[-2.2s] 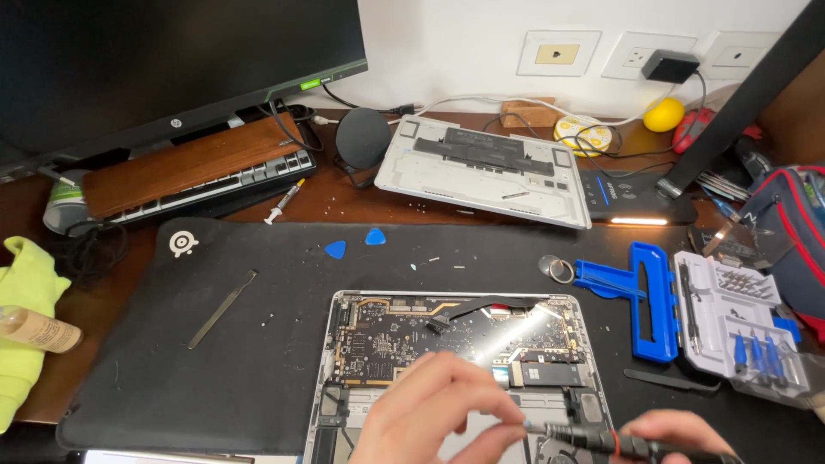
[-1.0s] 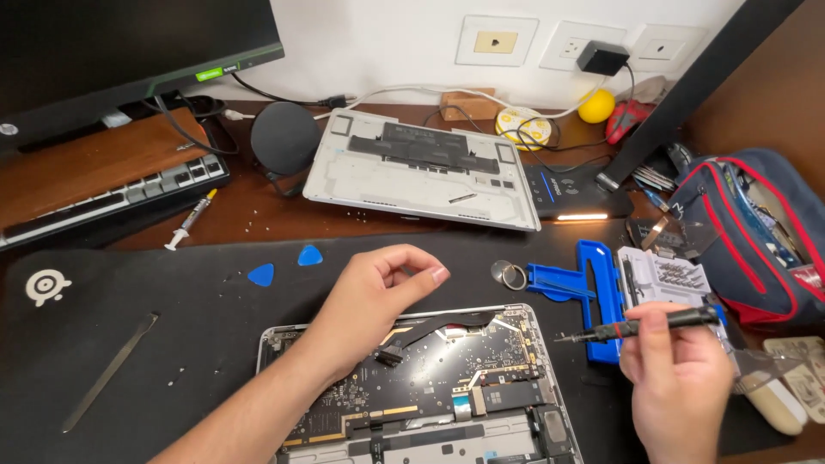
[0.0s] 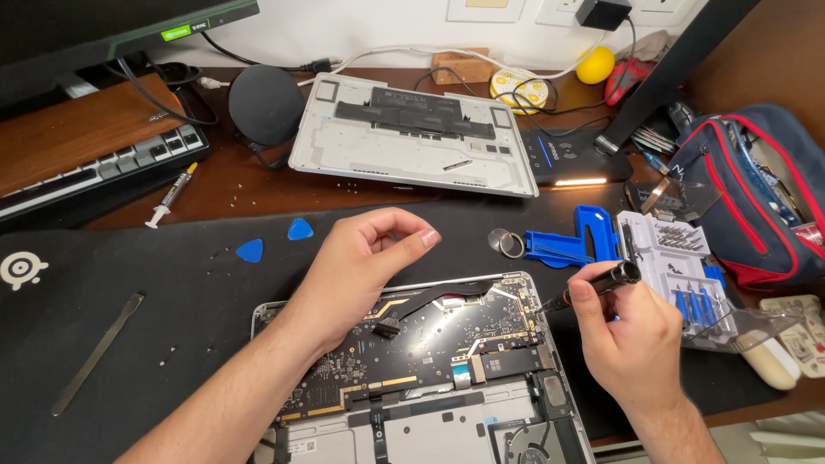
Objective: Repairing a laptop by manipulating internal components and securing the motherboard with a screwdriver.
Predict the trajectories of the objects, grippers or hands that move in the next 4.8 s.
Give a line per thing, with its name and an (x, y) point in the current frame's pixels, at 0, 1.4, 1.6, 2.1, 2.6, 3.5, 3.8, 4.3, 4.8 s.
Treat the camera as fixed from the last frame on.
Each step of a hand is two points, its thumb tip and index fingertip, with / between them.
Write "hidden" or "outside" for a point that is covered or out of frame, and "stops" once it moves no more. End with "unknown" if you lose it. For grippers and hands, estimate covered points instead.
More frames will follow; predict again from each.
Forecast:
black precision screwdriver with red ring: (586, 289) (567, 292) (563, 301) (566, 304) stops
left hand: (434, 237)/(437, 241) (454, 287)/(454, 271) (455, 289)/(455, 276) stops
right hand: (581, 283)/(580, 290) (564, 284)/(591, 274) (568, 288)/(593, 277) (566, 292)/(602, 277) (572, 299)/(595, 288) (566, 290)/(604, 287) (564, 290)/(610, 290) (565, 292)/(603, 291) (558, 276)/(610, 291)

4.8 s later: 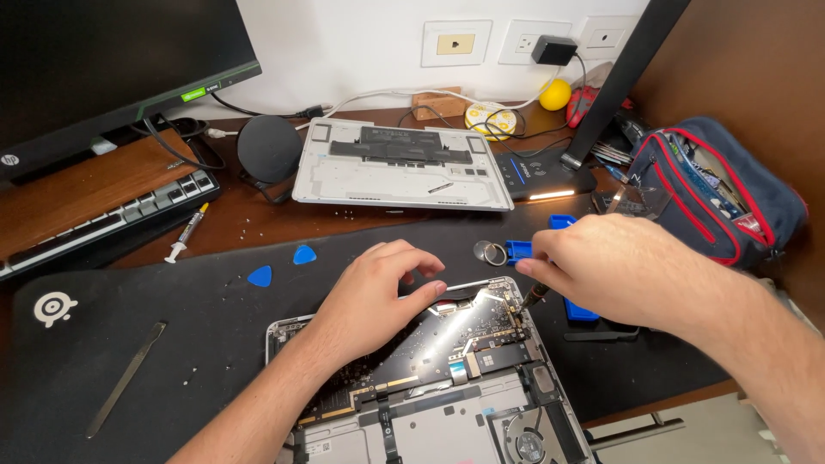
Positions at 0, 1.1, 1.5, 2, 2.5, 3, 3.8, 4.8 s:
black precision screwdriver with red ring: (539, 290) (547, 279) (539, 288) (552, 272) (569, 276) (560, 281) (555, 284) (551, 276)
right hand: (525, 269)/(570, 279) (543, 292)/(524, 267) (541, 279)/(539, 269) (542, 288)/(533, 271) (576, 265)/(580, 268) (568, 276)/(575, 276) (565, 276)/(571, 273) (555, 282)/(536, 264)

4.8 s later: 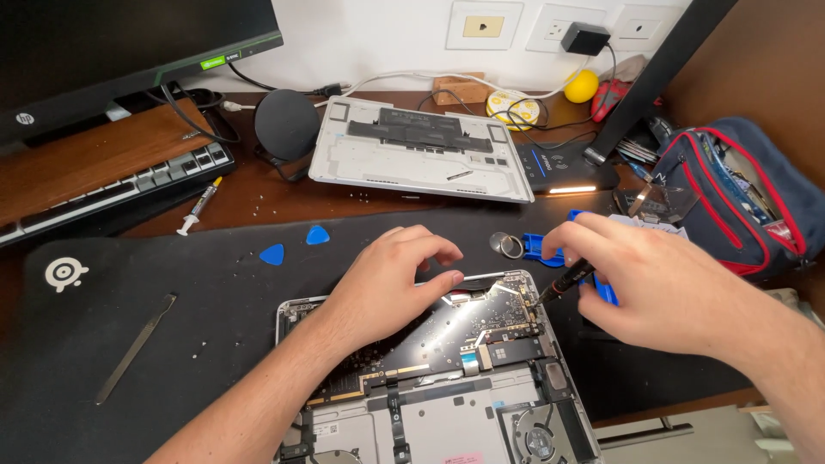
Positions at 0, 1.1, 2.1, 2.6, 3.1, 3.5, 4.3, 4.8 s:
black precision screwdriver with red ring: (575, 273) (589, 286) (587, 287) (551, 273) (545, 272) (544, 272) (544, 271) (553, 281)
left hand: (457, 277)/(458, 265) (456, 276)/(457, 266) (457, 280)/(459, 267) (476, 290)/(475, 274) (469, 277)/(473, 276) (468, 276)/(471, 280) (462, 275)/(466, 280) (459, 279)/(461, 285)
right hand: (580, 279)/(560, 260) (604, 268)/(601, 272) (603, 271)/(600, 271) (586, 255)/(584, 258) (580, 257)/(575, 261) (579, 258)/(574, 261) (581, 256)/(577, 258) (571, 278)/(569, 273)

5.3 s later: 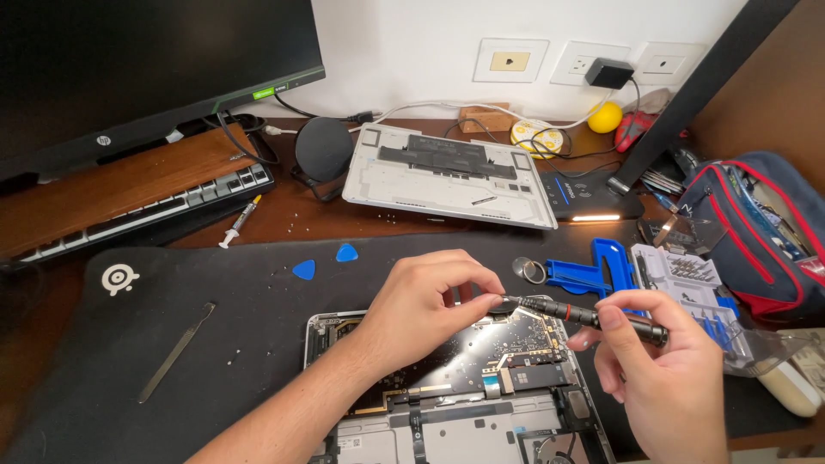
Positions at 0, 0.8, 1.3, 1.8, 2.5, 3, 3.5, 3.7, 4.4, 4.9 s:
black precision screwdriver with red ring: (580, 316) (630, 323) (616, 322) (612, 321) (589, 315) (591, 313) (582, 328) (590, 317) (581, 329) (589, 327)
tiny screw: (501, 298) (575, 338) (568, 337) (568, 337) hidden hidden hidden hidden hidden hidden
right hand: (607, 304)/(600, 311) (655, 302)/(647, 314) (633, 303)/(630, 316) (623, 306)/(623, 316) (585, 318)/(608, 303) (583, 314)/(614, 300) (583, 316)/(611, 301) (585, 318)/(616, 308) (582, 318)/(620, 314) (578, 320)/(614, 312)

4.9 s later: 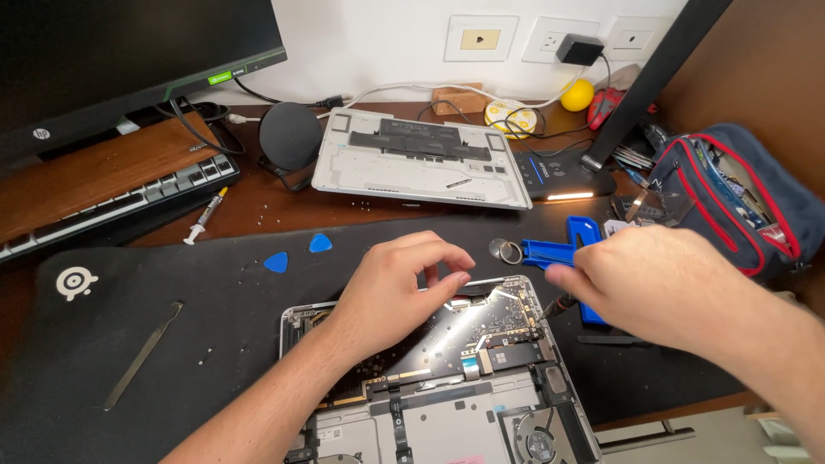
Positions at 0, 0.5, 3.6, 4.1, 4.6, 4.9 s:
black precision screwdriver with red ring: (562, 303) (555, 305) hidden hidden (546, 369) (563, 382)
left hand: (461, 278)/(469, 276) (461, 278)/(469, 276) (236, 293)/(238, 287) (272, 295)/(271, 297) (446, 379)/(448, 380) (448, 384)/(450, 382)

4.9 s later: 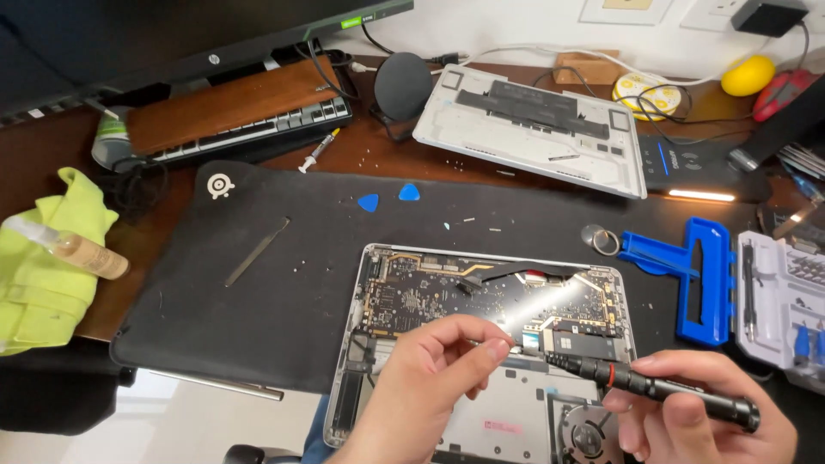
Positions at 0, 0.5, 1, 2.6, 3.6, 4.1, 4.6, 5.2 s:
black precision screwdriver with red ring: (632, 380) (616, 388) (613, 387) (600, 377) (728, 361) (722, 316) (696, 299) (683, 295)
tiny screw: (514, 345) (509, 355) (506, 352) (508, 350) (639, 342) (636, 314) (623, 299) (617, 300)
left hand: (505, 345)/(507, 345) (498, 353)/(504, 350) (497, 349)/(499, 353) (502, 349)/(503, 350) (562, 361)/(569, 364) (538, 248)/(549, 244) (537, 271)/(542, 278) (539, 273)/(543, 281)
right hand: (667, 386)/(636, 372) (649, 391)/(626, 372) (647, 392)/(621, 375) (616, 385)/(599, 370) (773, 361)/(735, 352) (758, 310)/(726, 311) (709, 292)/(691, 294) (693, 290)/(681, 292)

